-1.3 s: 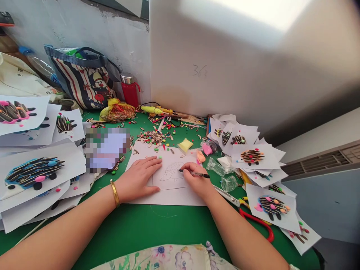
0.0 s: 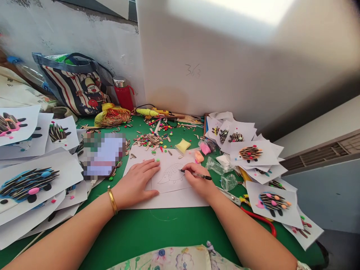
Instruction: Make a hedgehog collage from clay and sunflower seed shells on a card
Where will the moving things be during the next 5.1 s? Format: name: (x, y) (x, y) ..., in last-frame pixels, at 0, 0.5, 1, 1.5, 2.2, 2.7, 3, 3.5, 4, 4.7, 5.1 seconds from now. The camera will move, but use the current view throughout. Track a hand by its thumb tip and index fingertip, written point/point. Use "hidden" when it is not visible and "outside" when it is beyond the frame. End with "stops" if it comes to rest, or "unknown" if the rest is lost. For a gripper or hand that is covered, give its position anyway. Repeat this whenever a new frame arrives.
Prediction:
black pen: (196, 175) (196, 174) (197, 173) (198, 172) (190, 184) (192, 182) (192, 182) (193, 180) (195, 179) (198, 176) (199, 175)
right hand: (186, 172)/(182, 171) (187, 171)/(183, 170) (188, 169)/(184, 168) (189, 168)/(185, 167) (179, 181)/(175, 179) (182, 179)/(177, 178) (182, 179)/(178, 178) (184, 178)/(179, 177) (186, 175)/(181, 175) (189, 172)/(184, 172) (190, 171)/(186, 170)

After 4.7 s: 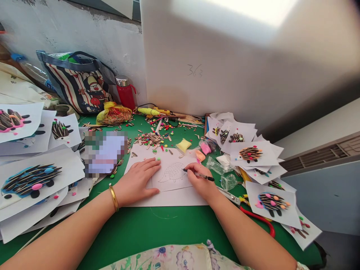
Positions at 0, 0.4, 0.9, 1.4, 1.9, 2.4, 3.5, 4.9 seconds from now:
black pen: (199, 175) (199, 174) (200, 173) (192, 183) (191, 183) (190, 184) (194, 182) (199, 176)
right hand: (189, 171)/(185, 171) (190, 170)/(186, 169) (191, 169)/(187, 168) (183, 179)/(179, 179) (182, 180)/(177, 179) (180, 181)/(176, 181) (184, 178)/(180, 179) (190, 172)/(186, 172)

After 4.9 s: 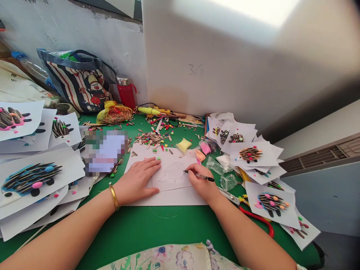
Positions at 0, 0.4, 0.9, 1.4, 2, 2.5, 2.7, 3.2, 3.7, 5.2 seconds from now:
black pen: (199, 175) (200, 175) (201, 175) (200, 177) (199, 178) (198, 180) (197, 181) (196, 183) (200, 179) (195, 173)
right hand: (190, 172)/(186, 172) (191, 171)/(187, 171) (192, 172)/(188, 172) (191, 173)/(186, 175) (190, 175)/(186, 176) (188, 177)/(184, 178) (187, 177)/(182, 178) (186, 179)/(181, 180) (189, 174)/(185, 172) (230, 165)/(223, 159)

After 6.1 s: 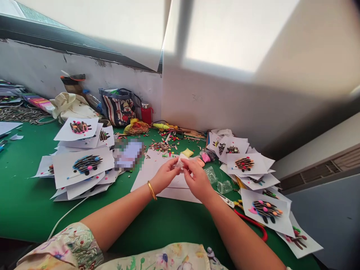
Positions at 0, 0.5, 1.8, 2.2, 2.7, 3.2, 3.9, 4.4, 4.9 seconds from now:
small plastic bag of white clay: (180, 163) (179, 170) (177, 173) (176, 173) (177, 175) (179, 174) (181, 174) (180, 173) (178, 177)
left hand: (183, 167)/(184, 158) (175, 168)/(178, 166) (175, 177)/(176, 173) (175, 177)/(174, 176) (174, 177)/(175, 176) (177, 177)/(179, 173) (176, 176)/(179, 175) (175, 172)/(176, 170) (174, 177)/(175, 178)
right hand: (186, 170)/(180, 159) (177, 179)/(181, 170) (181, 177)/(180, 175) (181, 178)/(177, 174) (181, 182)/(177, 175) (183, 179)/(179, 176) (182, 179)/(179, 176) (183, 178)/(180, 175) (177, 182)/(176, 179)

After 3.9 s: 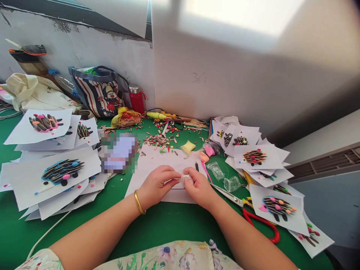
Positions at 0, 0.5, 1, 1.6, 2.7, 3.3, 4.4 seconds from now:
small plastic bag of white clay: (184, 179) (183, 178) (181, 182) (183, 178) (205, 172) (208, 174) (218, 172)
small piece of white clay: hidden hidden hidden hidden (167, 165) (167, 166) (176, 173)
left hand: (177, 179)/(181, 178) (176, 175)/(177, 172) (175, 179)/(176, 181) (175, 173)/(177, 173) (172, 167)/(170, 168) (167, 161)/(172, 163) (177, 175)/(180, 171)
right hand: (185, 182)/(181, 177) (186, 180)/(183, 176) (179, 185)/(177, 181) (183, 181)/(186, 187) (209, 163)/(210, 168) (210, 169)/(212, 174) (178, 175)/(177, 177)

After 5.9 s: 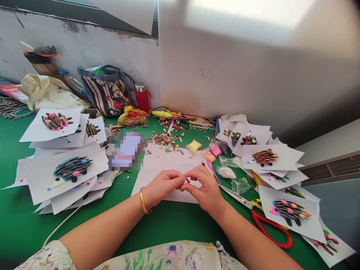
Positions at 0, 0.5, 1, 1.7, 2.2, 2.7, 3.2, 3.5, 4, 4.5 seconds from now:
left hand: (187, 178)/(186, 186) (186, 175)/(185, 186) (187, 177)/(185, 183) (187, 177)/(186, 185) (189, 180)/(186, 185) (189, 179)/(189, 178) (187, 178)/(185, 178) (183, 173)/(182, 174) (188, 180)/(187, 184) (188, 181)/(186, 186)
right hand: (183, 184)/(183, 178) (184, 184)/(181, 175) (188, 180)/(181, 173) (185, 182)/(183, 178) (186, 182)/(180, 173) (189, 178)/(184, 175) (189, 176)/(188, 180) (188, 178)/(184, 171) (185, 182)/(181, 176) (185, 183)/(180, 177)

